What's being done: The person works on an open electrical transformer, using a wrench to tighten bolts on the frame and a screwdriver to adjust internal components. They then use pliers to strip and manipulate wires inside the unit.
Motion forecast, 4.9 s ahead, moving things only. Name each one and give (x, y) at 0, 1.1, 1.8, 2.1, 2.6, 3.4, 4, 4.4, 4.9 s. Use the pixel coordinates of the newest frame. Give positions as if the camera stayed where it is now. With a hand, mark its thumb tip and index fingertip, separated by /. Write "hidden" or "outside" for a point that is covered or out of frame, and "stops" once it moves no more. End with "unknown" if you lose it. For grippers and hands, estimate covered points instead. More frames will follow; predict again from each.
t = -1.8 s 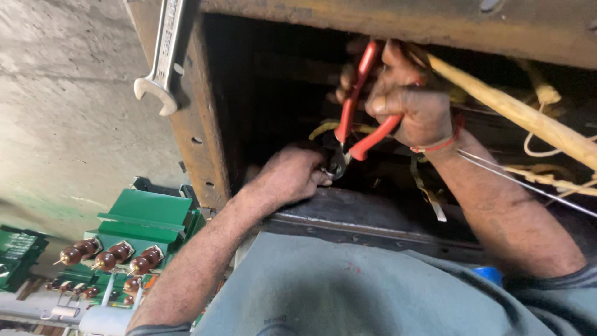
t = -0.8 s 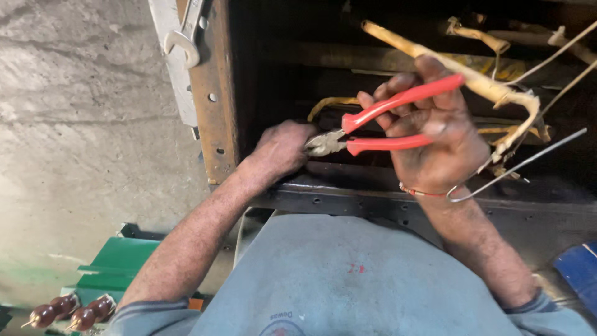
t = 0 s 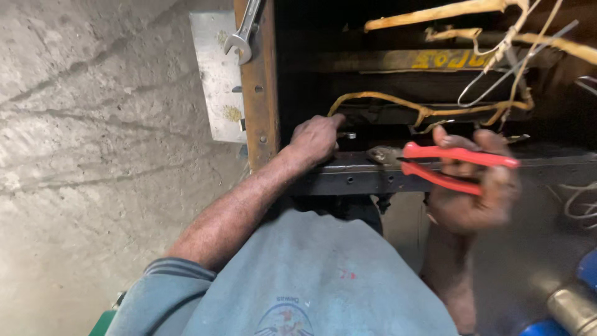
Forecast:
red-handled pliers: (437, 164) (381, 148) (376, 143) (377, 141) (374, 145) (363, 138) (398, 94) (409, 133) (390, 135)
curved yellow paper-wrapped lead wire: (359, 95) (358, 95) (354, 98) (353, 97) (350, 99) (349, 103) (351, 95) (355, 99) (354, 100)
left hand: (332, 142)/(339, 125) (335, 137)/(346, 127) (338, 144)/(341, 140) (334, 147)/(334, 145) (330, 149)/(331, 147) (329, 154)/(327, 151) (315, 142)/(323, 137) (320, 136)/(319, 137) (327, 138)/(328, 135)
right hand: (500, 171)/(483, 137) (392, 172)/(422, 119) (378, 154)/(397, 120) (380, 148)/(400, 116) (387, 160)/(376, 120) (395, 171)/(349, 164) (440, 106)/(432, 46) (432, 163)/(473, 106) (397, 172)/(438, 122)

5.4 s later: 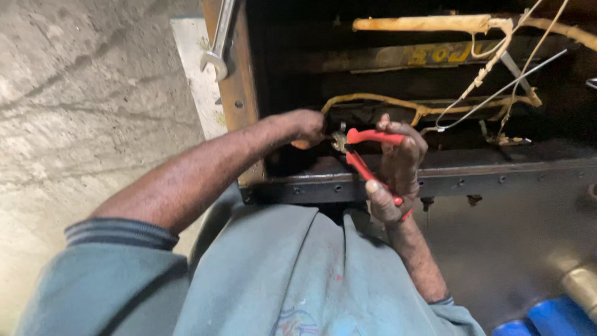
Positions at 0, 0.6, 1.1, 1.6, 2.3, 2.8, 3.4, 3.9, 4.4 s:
red-handled pliers: (364, 149) (362, 150) (327, 153) (368, 124) (362, 126) (366, 120) (360, 126) (366, 124) (368, 130)
left hand: (322, 141)/(322, 141) (317, 142)/(319, 143) (314, 146)/(308, 145) (327, 147)/(318, 146) (318, 146)/(311, 144) (320, 150)/(318, 148) (312, 146)/(309, 145) stops
right hand: (370, 186)/(409, 141) (353, 186)/(394, 127) (298, 183)/(304, 163) (378, 96)/(401, 83) (364, 107)/(389, 93) (371, 99)/(394, 81) (376, 99)/(392, 92) (381, 117)/(415, 75) (392, 107)/(404, 98)

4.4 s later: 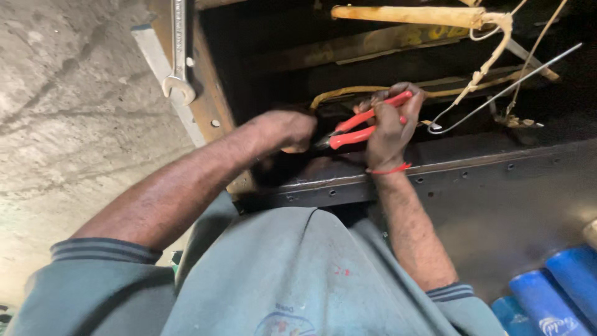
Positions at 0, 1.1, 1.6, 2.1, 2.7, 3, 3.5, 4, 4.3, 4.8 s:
red-handled pliers: (356, 127) (345, 122) (364, 133) (351, 146) (369, 154) (453, 177) (441, 195) (447, 188) (449, 196) (450, 200)
curved yellow paper-wrapped lead wire: (336, 92) (332, 90) (333, 91) (341, 85) (340, 88) (340, 96) (338, 110) (341, 94) (339, 82) (347, 87)
left hand: (301, 140)/(300, 141) (296, 137)/(300, 139) (316, 132)/(301, 138) (305, 138)/(307, 141) (301, 140)/(303, 142) (299, 147)/(302, 146) (306, 149)/(304, 156) (301, 140)/(304, 141) (292, 138)/(306, 134) (349, 163)/(339, 147)
right hand: (380, 100)/(394, 88) (354, 117)/(389, 53) (372, 98)/(407, 85) (361, 123)/(396, 102) (404, 174)/(498, 128) (515, 202)/(559, 157) (508, 197)/(500, 159) (508, 183)/(498, 147) (508, 189)/(507, 148) (510, 190)/(505, 151)

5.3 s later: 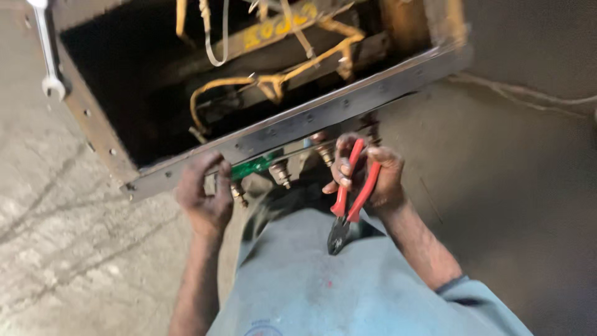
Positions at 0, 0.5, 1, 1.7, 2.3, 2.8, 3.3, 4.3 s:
red-handled pliers: (352, 199) (371, 184) (464, 35) (452, 29) stops
left hand: (225, 163)/(217, 155) (283, 183)/(273, 175) (263, 205)/(256, 195) (239, 143)/(227, 131) (271, 74)/(275, 90) (265, 67)/(270, 86) (279, 93)/(282, 83) (279, 90)/(277, 88)
right hand: (377, 146)/(345, 139) (373, 192)/(353, 171) (438, 59)/(476, 26) (440, 55)/(477, 28) (330, 80)/(332, 75) (330, 81)/(331, 75) (302, 99)/(305, 92) (291, 112)/(303, 102)

